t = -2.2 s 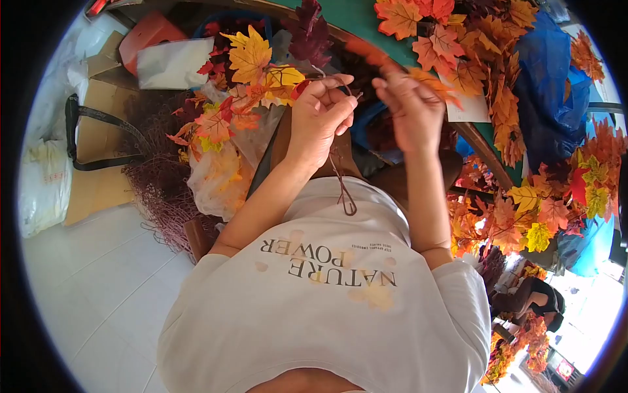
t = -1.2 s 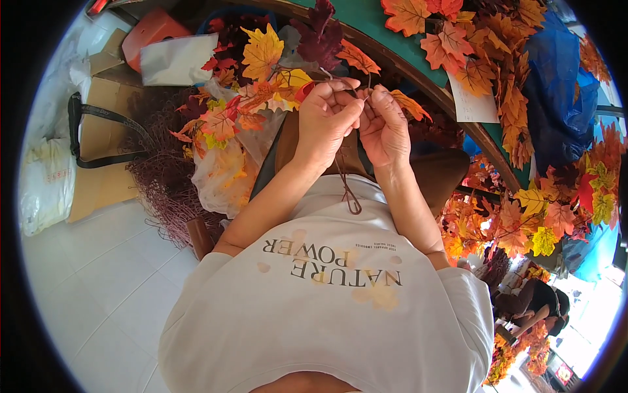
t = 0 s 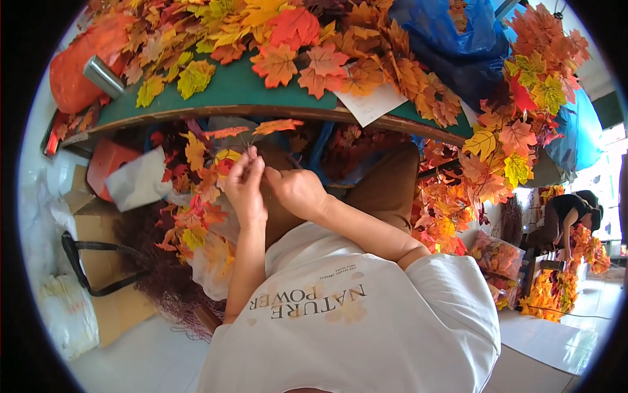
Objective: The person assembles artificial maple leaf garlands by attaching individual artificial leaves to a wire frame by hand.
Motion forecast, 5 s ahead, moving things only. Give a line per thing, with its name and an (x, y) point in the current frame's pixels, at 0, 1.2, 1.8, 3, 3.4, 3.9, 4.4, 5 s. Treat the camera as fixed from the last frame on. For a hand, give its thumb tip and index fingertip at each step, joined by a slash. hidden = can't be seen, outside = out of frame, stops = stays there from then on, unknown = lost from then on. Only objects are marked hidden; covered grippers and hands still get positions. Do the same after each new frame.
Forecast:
maple leaf garland on brown wire stem: (204, 192) (215, 189) (213, 196) (201, 209) (203, 208) (203, 206) (202, 206) (172, 221)
red-orange leaf sprig: (253, 131) (252, 123) (250, 127) (248, 128) (248, 128) (249, 128) (249, 127) (127, 189)
brownish orange leaf sprig: (439, 101) (441, 102) (472, 71) (294, 141) (294, 140) (293, 143) (289, 142) (160, 159)
left hand: (256, 159)/(252, 150) (261, 163)/(262, 152) (260, 166)/(260, 157) (285, 166)/(279, 153) (286, 165)/(279, 153) (284, 164)/(277, 152) (276, 162)/(270, 154) (169, 171)/(167, 169)
right hand: (277, 185)/(270, 170) (456, 82)/(457, 83) (466, 80)/(467, 80) (297, 146)/(290, 148) (296, 148)/(288, 149) (292, 154)/(289, 151) (289, 159)/(282, 154) (303, 181)/(290, 175)

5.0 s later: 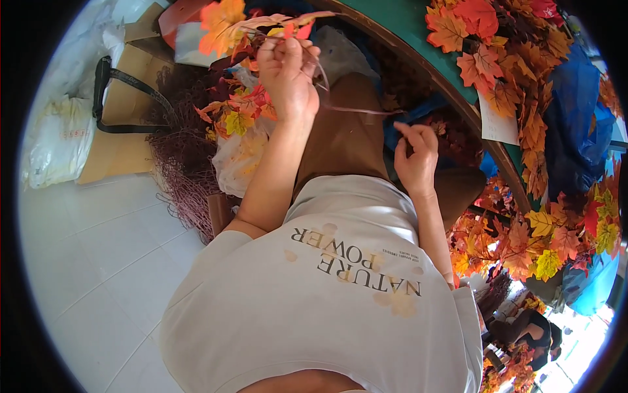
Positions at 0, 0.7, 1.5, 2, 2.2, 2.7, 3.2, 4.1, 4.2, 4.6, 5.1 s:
maple leaf garland on brown wire stem: (253, 88) (281, 95) (282, 98) (279, 91) (279, 89) (287, 84) (294, 75) (284, 80) (284, 81) (278, 86) (279, 89)
red-orange leaf sprig: (226, 28) (357, 29) (333, 16) (313, 26) (324, 28) hidden hidden hidden hidden hidden hidden
brownish orange leaf sprig: (285, 22) (374, 44) (336, 47) (307, 68) (311, 67) (339, 74) (349, 76) (341, 73) (340, 74) (333, 77) (316, 76)
yellow-green leaf sprig: outside outside outside outside outside outside outside outside outside outside (392, 72)
left hand: (290, 38)/(285, 35) (379, 76)/(380, 72) (368, 75)/(360, 57) (351, 70)/(340, 60) (355, 73)/(346, 61) (372, 85)/(371, 79) (381, 91)/(381, 86) (378, 84)/(378, 78) (376, 83)/(377, 77) (379, 85)/(378, 79) (385, 86)/(381, 77)
right hand: (402, 139)/(397, 126) (399, 110)/(387, 98) (403, 130)/(401, 133) (360, 156)/(368, 118) (469, 70)/(473, 61) (474, 28)/(476, 22) outside outside outside outside (398, 88)/(395, 84)

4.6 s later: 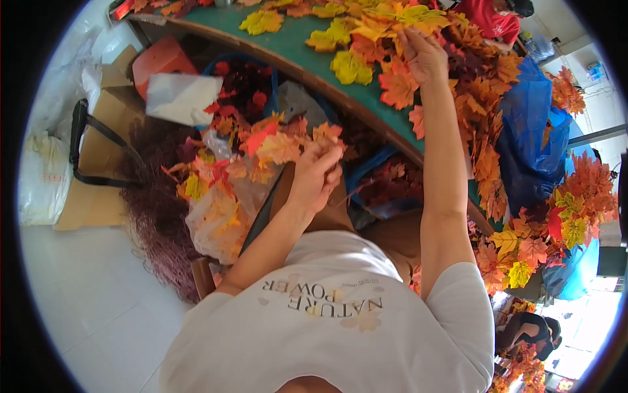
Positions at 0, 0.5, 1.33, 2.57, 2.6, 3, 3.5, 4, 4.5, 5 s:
maple leaf garland on brown wire stem: (247, 155) (250, 161) (252, 164) (256, 162) (256, 162) (255, 163) (247, 156) (266, 161) (258, 151) (271, 151)
brownish orange leaf sprig: (297, 144) (283, 148) (295, 147) (298, 143) (298, 143) (298, 142) (274, 131) (277, 143) (275, 124) (282, 121)
yellow-green leaf sprig: (414, 18) (350, 135) (357, 126) (371, 134) (370, 134) (377, 139) (341, 114) (334, 121) (306, 125) (319, 120)
left hand: (339, 149)/(337, 143) (344, 152)/(340, 144) (349, 157)/(343, 145) (352, 159)/(349, 146) (352, 160)/(349, 147) (354, 162)/(353, 150) (331, 136)/(327, 131) (345, 170)/(353, 164) (317, 141)/(323, 141) (322, 145)/(325, 136)
right hand: (415, 27)/(410, 27) (356, 150)/(354, 146) (363, 145)/(349, 150) (364, 156)/(358, 159) (364, 156)/(359, 160) (363, 160)/(360, 159) (329, 188)/(333, 174) (361, 181)/(351, 188) (432, 111)/(434, 103) (460, 140)/(462, 133)

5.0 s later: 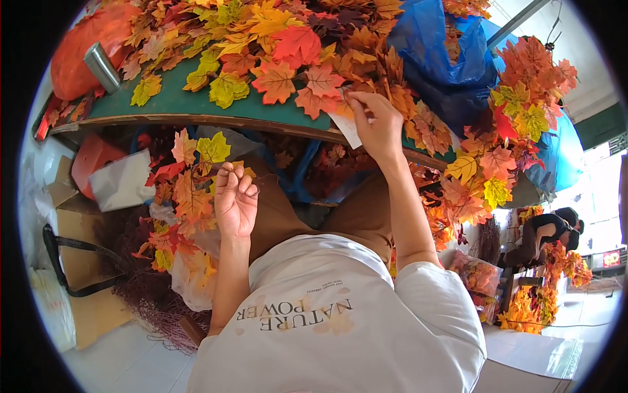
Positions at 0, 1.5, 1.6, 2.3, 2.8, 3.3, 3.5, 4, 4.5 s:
yellow-green leaf sprig: (216, 155) (230, 153) (231, 152) (225, 154) (233, 156) (229, 154) (236, 155) (229, 153) (231, 153)
golden yellow leaf sprig: hidden hidden hidden (337, 24) (326, 64) (331, 39) (371, 33) (282, 125) (276, 160)
golden yellow leaf sprig: hidden hidden hidden (325, 24) (313, 59) (319, 67) stops
left hand: (230, 175)/(230, 165) (246, 175)/(241, 164) (247, 176)/(242, 164) (242, 174)/(237, 164) (253, 175)/(248, 166) (250, 173)/(245, 165) (258, 174)/(254, 165) (267, 174)/(262, 161) (273, 179)/(270, 173)
right hand: (357, 102)/(356, 94) (342, 57)/(339, 49) (341, 56)/(337, 49) (365, 34)/(365, 32) (333, 77)/(338, 70) (344, 48)/(349, 49) (374, 36)/(372, 39) (302, 134)/(298, 130) (283, 174)/(281, 167)

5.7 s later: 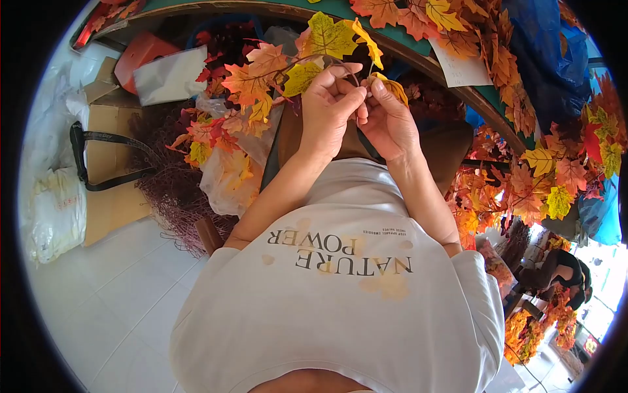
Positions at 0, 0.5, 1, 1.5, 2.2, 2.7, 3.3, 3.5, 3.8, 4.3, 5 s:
yellow-green leaf sprig: (319, 51) (320, 53) (322, 57) (322, 54) (327, 50) (326, 51) (328, 57) (321, 56) (312, 55) (313, 79) (298, 73)
golden yellow leaf sprig: (378, 64) (375, 67) (374, 69) (378, 70) (384, 74) (378, 73) (378, 77) (376, 77) (357, 79) (335, 49) (308, 39)
left hand: (365, 91)/(361, 70) (365, 92)/(362, 72) (366, 93)/(363, 74) (364, 93)/(363, 71) (359, 96)/(363, 83) (359, 98)/(364, 88) (355, 99)/(360, 81) (354, 98)/(358, 84) (348, 94)/(351, 87) (335, 86)/(339, 77) (325, 81)/(325, 69)
right hand: (383, 80)/(367, 81) (379, 83)/(365, 86) (380, 83)/(367, 87) (375, 90)/(368, 91) (372, 93)/(372, 87) (371, 93)/(369, 84) (366, 94)/(365, 93) (362, 96)/(360, 96) (356, 94)/(356, 92) (349, 95)/(349, 76) (369, 77)/(364, 67)

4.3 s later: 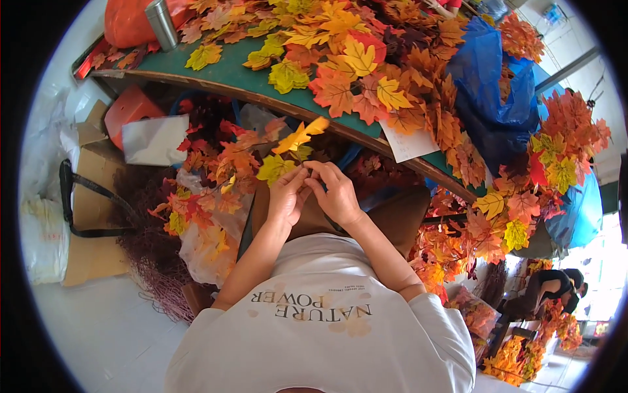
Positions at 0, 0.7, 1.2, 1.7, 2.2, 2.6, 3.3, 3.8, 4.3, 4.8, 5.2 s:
maple leaf garland on brown wire stem: (226, 177) (224, 174) (220, 182) (223, 187) (224, 189) (224, 190) (225, 190) (225, 190) (223, 189) (224, 192) (226, 186)
yellow-green leaf sprig: (281, 165) (268, 159) (266, 149) (275, 158) (267, 176) (267, 177) (270, 128) (274, 130) hidden hidden hidden
golden yellow leaf sprig: (299, 138) (277, 128) (262, 118) (276, 118) (278, 127) (279, 128) (261, 171) (257, 162) (256, 123) (273, 132) (260, 116)
coral orange leaf sprig: (352, 97) (352, 97) (353, 90) (377, 117) (320, 144) (320, 145) (313, 165) (314, 162) (303, 144) (309, 140) (297, 133)
left hand: (300, 171)/(303, 162) (291, 167)/(291, 156) (285, 162)/(286, 154) (302, 166)/(301, 160) (307, 168)/(307, 163) (310, 171)/(308, 164) (300, 170)/(296, 167) (295, 165)/(293, 162) (280, 153)/(286, 152) (303, 167)/(321, 163) (309, 171)/(308, 163)
right hand: (311, 180)/(311, 164) (327, 163)/(322, 156) (374, 85)/(371, 76) (362, 120)/(357, 117) (326, 162)/(325, 160) (325, 163)/(325, 161) (310, 176)/(314, 171) (311, 178)/(314, 170) (319, 177)/(313, 163) (333, 166)/(329, 143) (318, 164)/(318, 137)

